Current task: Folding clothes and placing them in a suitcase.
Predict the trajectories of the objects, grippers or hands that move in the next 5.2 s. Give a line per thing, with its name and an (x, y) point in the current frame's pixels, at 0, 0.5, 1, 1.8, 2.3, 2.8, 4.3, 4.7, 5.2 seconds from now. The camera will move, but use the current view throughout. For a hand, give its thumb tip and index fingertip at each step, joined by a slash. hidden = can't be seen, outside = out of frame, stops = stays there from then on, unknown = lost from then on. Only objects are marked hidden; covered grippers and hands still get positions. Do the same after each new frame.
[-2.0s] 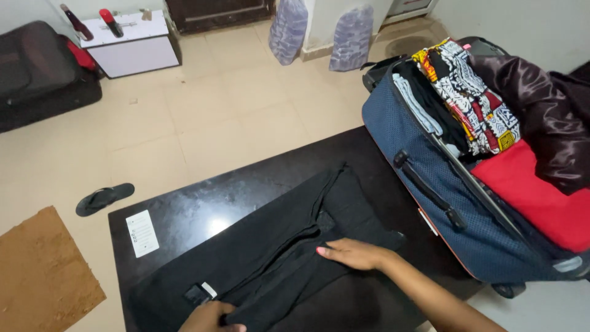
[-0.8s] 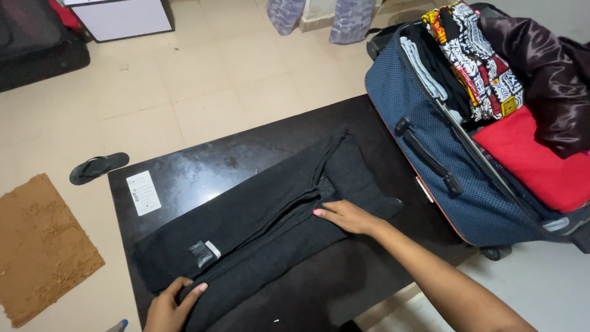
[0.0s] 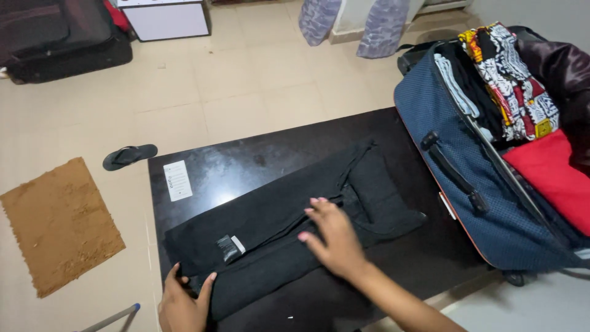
black garment: (290, 224) (292, 224) (282, 231) (284, 229) (307, 219) (303, 219) (273, 235) (274, 240) (272, 240)
left hand: (214, 277)/(178, 266) (202, 258)/(188, 281) (166, 258)/(163, 267) (197, 256)/(181, 253) (272, 229)/(264, 221) (305, 255)/(277, 224) (158, 289)/(152, 282) (149, 295)/(124, 288) (310, 214)/(301, 196)
right hand: (303, 238)/(310, 210) (260, 254)/(258, 225) (229, 250)/(228, 224) (228, 249)/(218, 238) (265, 247)/(255, 245) (291, 249)/(268, 226) (193, 260)/(190, 242) (208, 254)/(204, 241) (348, 184)/(338, 184)

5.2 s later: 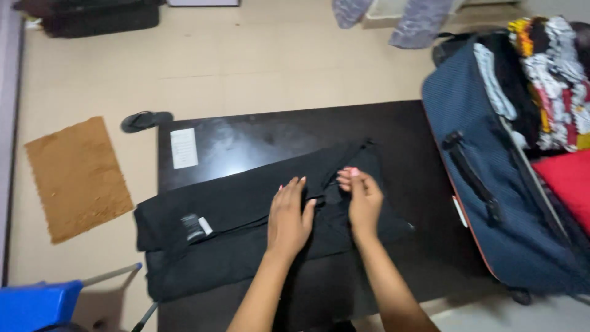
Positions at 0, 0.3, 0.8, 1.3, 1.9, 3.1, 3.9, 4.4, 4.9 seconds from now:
black garment: (267, 221) (268, 220) (275, 216) (274, 212) (250, 216) (238, 233) (246, 221) (312, 187) (333, 173)
left hand: (309, 200)/(301, 180) (340, 189)/(320, 162) (321, 189)/(323, 168) (338, 198)/(317, 179) (308, 193)/(292, 175) (233, 168)/(227, 178) (288, 191)/(263, 169) (372, 169)/(351, 140) (373, 177)/(363, 149)
right hand: (354, 172)/(344, 172) (399, 186)/(399, 186) (384, 243)/(387, 233) (371, 219)/(367, 207) (336, 237)/(336, 210) (280, 289)/(273, 240) (307, 185)/(323, 186) (392, 160)/(399, 165) (373, 146)/(385, 119)

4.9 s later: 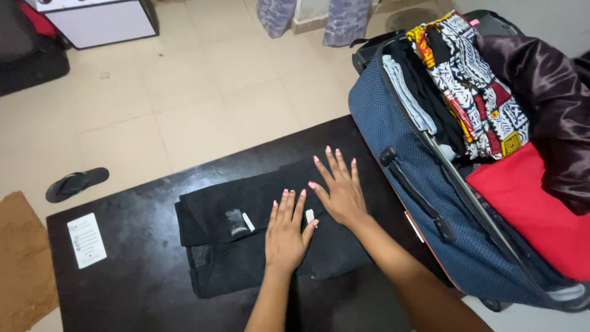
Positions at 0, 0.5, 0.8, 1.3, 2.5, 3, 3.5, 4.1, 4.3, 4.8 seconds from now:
black garment: (275, 226) (279, 229) (272, 232) (239, 232) (230, 245) (231, 243) (236, 245) (227, 253) (223, 255) (230, 247)
left hand: (317, 221)/(301, 192) (313, 223)/(300, 195) (296, 220)/(284, 199) (235, 217)/(241, 212) (189, 237)/(198, 236) (216, 223)/(168, 228) (203, 229)/(176, 235) (191, 226)/(178, 230) (189, 227)/(176, 231) (196, 232)/(183, 251)
right hand: (311, 186)/(317, 156) (348, 218)/(360, 206) (321, 230)/(345, 194) (250, 272)/(247, 232) (206, 243)/(220, 202) (249, 217)/(276, 193) (260, 210)/(275, 207) (205, 223)/(207, 191) (205, 223)/(212, 188) (239, 249)/(282, 217)

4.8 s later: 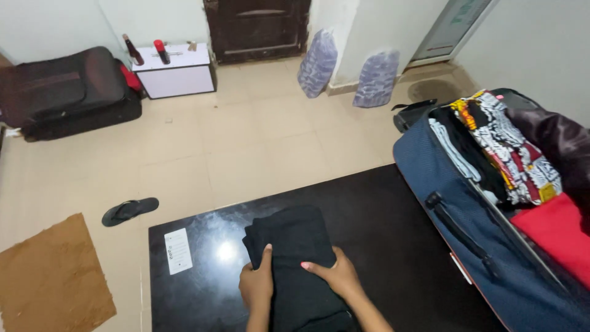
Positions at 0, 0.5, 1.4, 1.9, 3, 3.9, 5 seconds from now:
black garment: (295, 263) (323, 265) (567, 184) outside (495, 120) (488, 113) (503, 118)
left hand: (268, 247)/(250, 264) (307, 250)/(282, 240) (542, 162)/(484, 144) outside (480, 118)/(449, 107) (494, 129)/(454, 113) (488, 157)/(490, 130)
right hand: (306, 264)/(339, 241) (340, 262)/(361, 246) outside/(588, 151) outside (513, 122)/(508, 110) (497, 129)/(504, 105) (532, 166)/(527, 162)

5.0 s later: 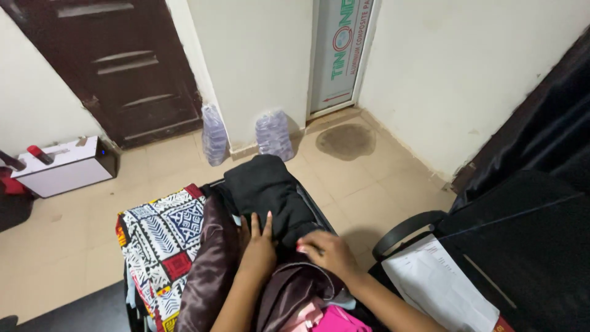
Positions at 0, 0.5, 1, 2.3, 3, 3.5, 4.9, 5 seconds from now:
black garment: (272, 201) (273, 200) (270, 201) (259, 203) (265, 203) (264, 199) (284, 209) (284, 209)
dark brown satin bonnet: (249, 281) (249, 281) (249, 281) (249, 281) (249, 281) (235, 261) hidden hidden
left hand: (276, 243)/(267, 213) (288, 241)/(268, 208) (282, 240)/(290, 210) (291, 252)/(296, 224) (296, 258)/(298, 234) (285, 243)/(292, 231) (20, 267)/outside outside
right hand: (297, 256)/(298, 249) (321, 243)/(328, 238) (336, 266)/(327, 243) (245, 187)/(252, 174) (237, 220)/(230, 204) (256, 209)/(258, 186) (146, 260)/(155, 232) (116, 277)/(114, 255)

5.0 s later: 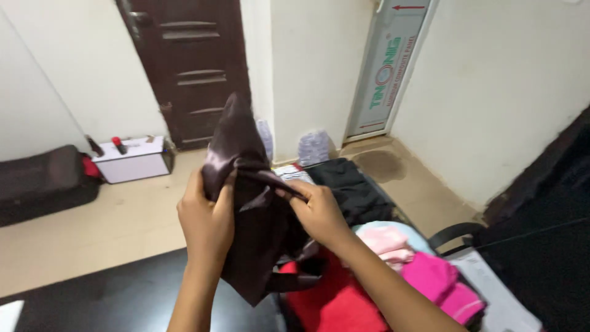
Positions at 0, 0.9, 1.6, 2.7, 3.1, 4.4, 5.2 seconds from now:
dark brown satin bonnet: (251, 203) outside (160, 329) (126, 230) (114, 223) (99, 261) (97, 292)
left hand: (231, 176)/(218, 171) outside outside (70, 297)/(117, 284) outside/(21, 236) outside outside
right hand: (286, 196)/(280, 185) (167, 300)/(170, 297) outside/(206, 305) (117, 198)/(107, 199) (129, 176)/(93, 194) (93, 209)/(92, 205) (3, 242)/(24, 223)

